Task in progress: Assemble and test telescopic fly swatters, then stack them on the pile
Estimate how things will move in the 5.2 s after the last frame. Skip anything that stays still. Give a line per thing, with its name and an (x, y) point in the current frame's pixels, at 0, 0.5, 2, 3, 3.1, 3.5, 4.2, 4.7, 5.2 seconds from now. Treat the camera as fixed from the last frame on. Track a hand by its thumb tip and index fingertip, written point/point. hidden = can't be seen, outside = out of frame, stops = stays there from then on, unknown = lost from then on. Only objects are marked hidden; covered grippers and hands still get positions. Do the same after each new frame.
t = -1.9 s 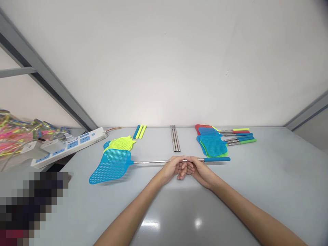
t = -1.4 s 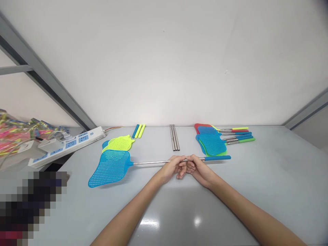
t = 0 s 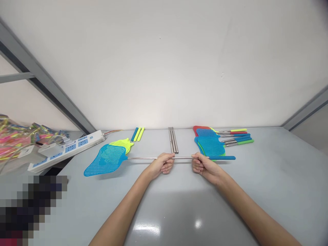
blue telescopic fly swatter: (156, 158) (154, 158) (153, 158) (144, 162) (142, 162) (138, 161) (139, 159) stops
left hand: (175, 154)/(165, 163) (172, 153)/(162, 162) (174, 151)/(167, 161) (181, 160)/(185, 172) (181, 160)/(182, 173) (180, 160)/(174, 172) (178, 157)/(169, 169) (175, 156)/(166, 167) (173, 155)/(164, 165)
right hand: (192, 156)/(201, 163) (196, 155)/(205, 161) (193, 156)/(201, 165) (186, 159)/(189, 173) (186, 159)/(188, 172) (185, 160)/(190, 172) (187, 159)/(196, 169) (189, 158)/(197, 167) (190, 156)/(198, 166)

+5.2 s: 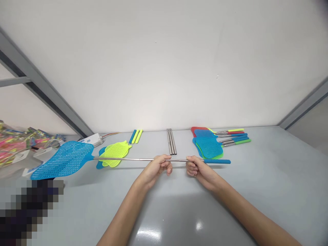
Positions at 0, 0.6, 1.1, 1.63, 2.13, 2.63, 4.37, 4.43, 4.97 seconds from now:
blue telescopic fly swatter: (137, 159) (138, 159) (138, 158) (136, 157) (135, 155) (137, 154) (149, 152) (149, 152) (145, 153)
left hand: (171, 156)/(162, 167) (169, 156)/(160, 165) (165, 155)/(156, 163) (161, 154)/(151, 162) (155, 151)/(144, 161) (157, 149)/(150, 161) unknown
right hand: (188, 157)/(196, 166) (189, 156)/(198, 165) (191, 156)/(200, 164) (193, 154)/(202, 162) (198, 151)/(209, 159) stops

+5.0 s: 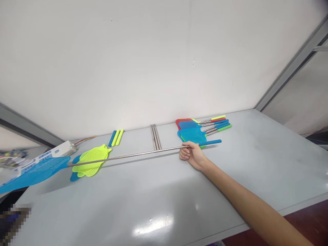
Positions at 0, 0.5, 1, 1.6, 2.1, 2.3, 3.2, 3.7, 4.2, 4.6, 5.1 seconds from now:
blue telescopic fly swatter: (123, 157) (121, 159) (118, 173) (110, 171) (100, 167) (98, 167) stops
right hand: (183, 143)/(191, 153) (182, 145)/(190, 154) (176, 151)/(183, 163) (174, 153)/(182, 163) (173, 153)/(183, 159) (175, 151)/(185, 158) (176, 149)/(187, 156) (180, 146)/(191, 152) (184, 144)/(195, 150) (186, 142)/(197, 149) (189, 139)/(200, 147)

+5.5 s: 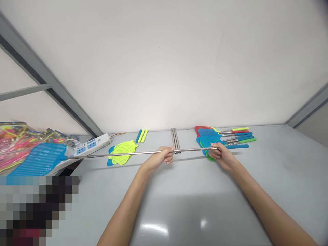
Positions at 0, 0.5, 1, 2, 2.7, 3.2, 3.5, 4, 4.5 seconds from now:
blue telescopic fly swatter: (135, 154) (141, 155) (152, 160) (159, 158) (179, 157) (185, 155) (189, 156) (200, 160) (215, 158)
left hand: (175, 147)/(165, 156) (178, 148)/(169, 158) (189, 157)/(181, 168) (180, 151)/(179, 164) (181, 152)/(181, 165) (177, 150)/(176, 163) (179, 150)/(178, 164) (186, 155)/(185, 170) (174, 150)/(171, 164)
right hand: (212, 144)/(223, 153) (212, 142)/(220, 155) (193, 157)/(195, 169) (202, 151)/(202, 159) (197, 154)/(193, 155) (202, 150)/(199, 154) (199, 153)/(194, 154) (195, 155)/(189, 161) (199, 152)/(196, 163)

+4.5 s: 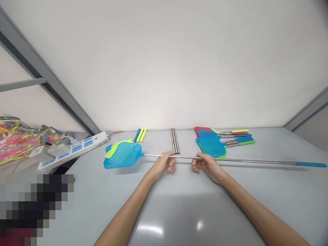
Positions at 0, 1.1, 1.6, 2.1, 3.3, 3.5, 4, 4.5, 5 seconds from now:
blue telescopic fly swatter: (215, 159) (213, 163) (216, 165) (221, 162) (217, 164) (215, 164) (216, 164) (217, 163) (223, 164)
left hand: (173, 150)/(170, 165) (183, 158)/(178, 175) (182, 157)/(178, 172) (168, 147)/(167, 160) (182, 158)/(189, 177) (182, 158)/(190, 177) (185, 158)/(188, 177) (182, 155)/(187, 171) (171, 148)/(180, 160)
right hand: (199, 153)/(195, 164) (195, 158)/(194, 173) (193, 158)/(191, 174) (197, 155)/(199, 167) (195, 158)/(197, 174) (195, 158)/(197, 174) (194, 158)/(196, 175) (193, 157)/(194, 172) (194, 156)/(195, 169)

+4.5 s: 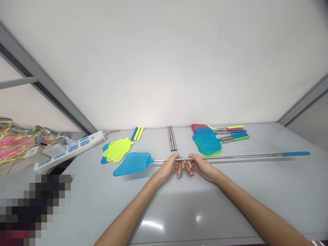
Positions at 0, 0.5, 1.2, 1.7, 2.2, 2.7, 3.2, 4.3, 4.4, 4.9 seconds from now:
blue telescopic fly swatter: (212, 158) (217, 159) (222, 158) (222, 158) (222, 158) (221, 158) (220, 158) (218, 157) (221, 157) (220, 162)
left hand: (178, 152)/(183, 167) (167, 145)/(176, 156) (160, 146)/(168, 152) (164, 147)/(171, 154) (174, 154)/(176, 170) (178, 157)/(181, 173) (178, 157)/(182, 174) (181, 158)/(185, 175) (180, 157)/(184, 172) (163, 150)/(178, 158)
right hand: (189, 154)/(190, 168) (190, 152)/(191, 165) (191, 152)/(192, 162) (192, 153)/(191, 164) (192, 154)/(190, 168) (192, 156)/(185, 168) (192, 156)/(188, 172) (189, 156)/(188, 178) (189, 155)/(188, 176) (190, 154)/(182, 171)

